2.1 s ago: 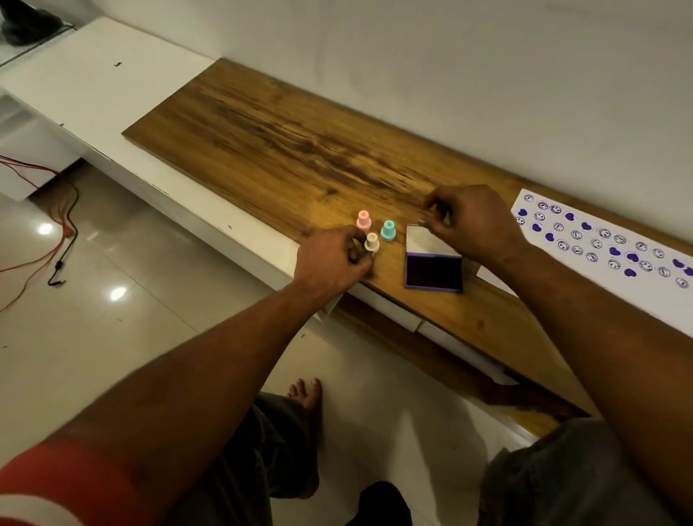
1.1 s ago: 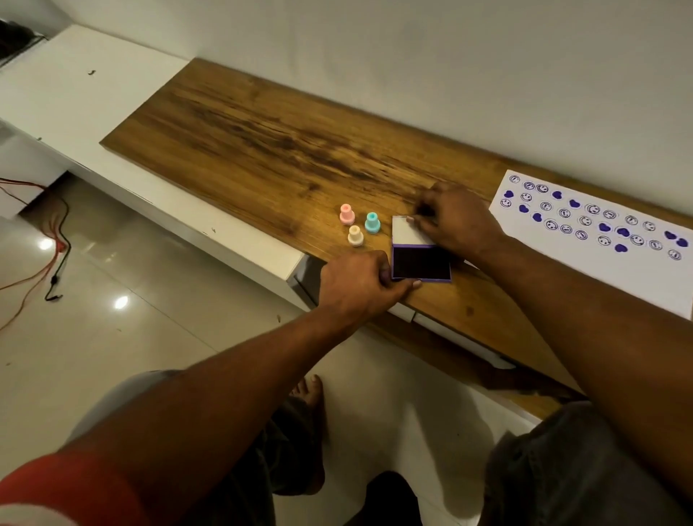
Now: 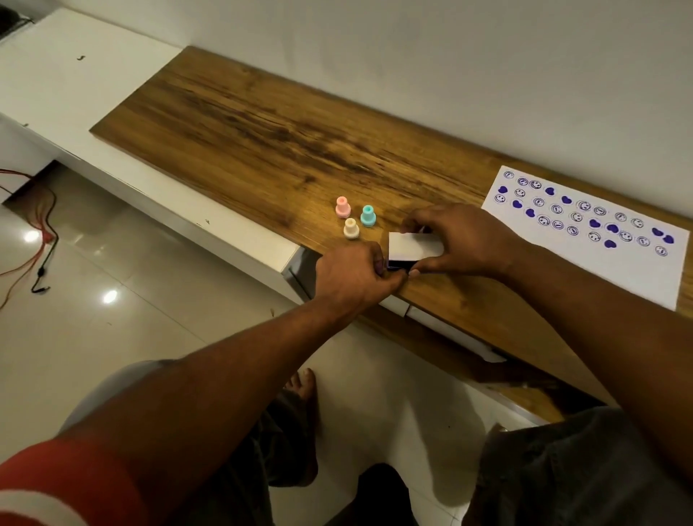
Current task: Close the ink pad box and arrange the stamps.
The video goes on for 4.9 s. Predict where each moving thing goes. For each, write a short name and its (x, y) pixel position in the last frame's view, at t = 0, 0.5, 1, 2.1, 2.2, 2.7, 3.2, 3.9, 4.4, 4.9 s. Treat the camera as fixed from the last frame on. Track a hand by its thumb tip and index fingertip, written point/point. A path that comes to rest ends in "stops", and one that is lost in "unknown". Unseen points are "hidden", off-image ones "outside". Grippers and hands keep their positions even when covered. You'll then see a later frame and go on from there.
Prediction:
purple ink pad box with white lid: (415, 249) (412, 253) (414, 251) (420, 240) (422, 240) (431, 194) (444, 171) stops
teal stamp: (368, 216) (368, 216) (368, 216) (368, 216) (368, 216) (368, 216) (368, 216) (368, 216) (365, 214) (406, 144)
left hand: (412, 266)/(374, 274) (407, 267)/(374, 273) (411, 258)/(382, 263) (416, 258)/(392, 237) (411, 258)/(393, 237) (419, 251)/(406, 230) (432, 205)/(417, 193) (384, 173)/(372, 167) (329, 192)/(330, 176) (326, 205)/(334, 191)
right hand: (410, 273)/(401, 229) (402, 280)/(399, 237) (402, 278)/(401, 234) (418, 232)/(436, 198) (412, 240)/(440, 205) (417, 222)/(435, 169) (431, 195)/(453, 147) (433, 173)/(457, 128) (367, 219)/(364, 200) (403, 147)/(413, 139)

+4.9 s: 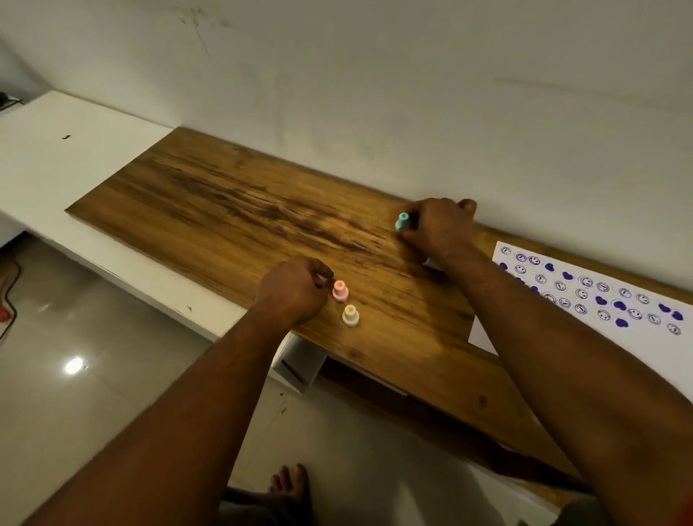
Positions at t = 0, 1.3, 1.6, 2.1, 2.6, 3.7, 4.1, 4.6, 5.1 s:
teal stamp: (403, 221) (420, 216) stops
pink stamp: (340, 290) (340, 290) (339, 284) (407, 230) stops
cream stamp: (351, 314) (351, 314) (351, 314) (351, 314) (351, 314) (400, 248) (402, 247) (409, 250) (409, 250)
left hand: (324, 288)/(331, 272) (312, 289)/(325, 273) (313, 288)/(325, 273) (317, 287)/(329, 270) (317, 285)/(328, 269) (319, 282)/(331, 268) (320, 282)/(332, 268) (400, 281)/(408, 255) (490, 372)/(503, 329)
right hand: (400, 224)/(409, 215) (345, 287)/(329, 266) (339, 289)/(330, 278) (402, 230)/(415, 232) (402, 228)/(418, 224) (391, 250)/(409, 246) (390, 251)/(413, 246) (489, 227)/(509, 224) (690, 423)/outside

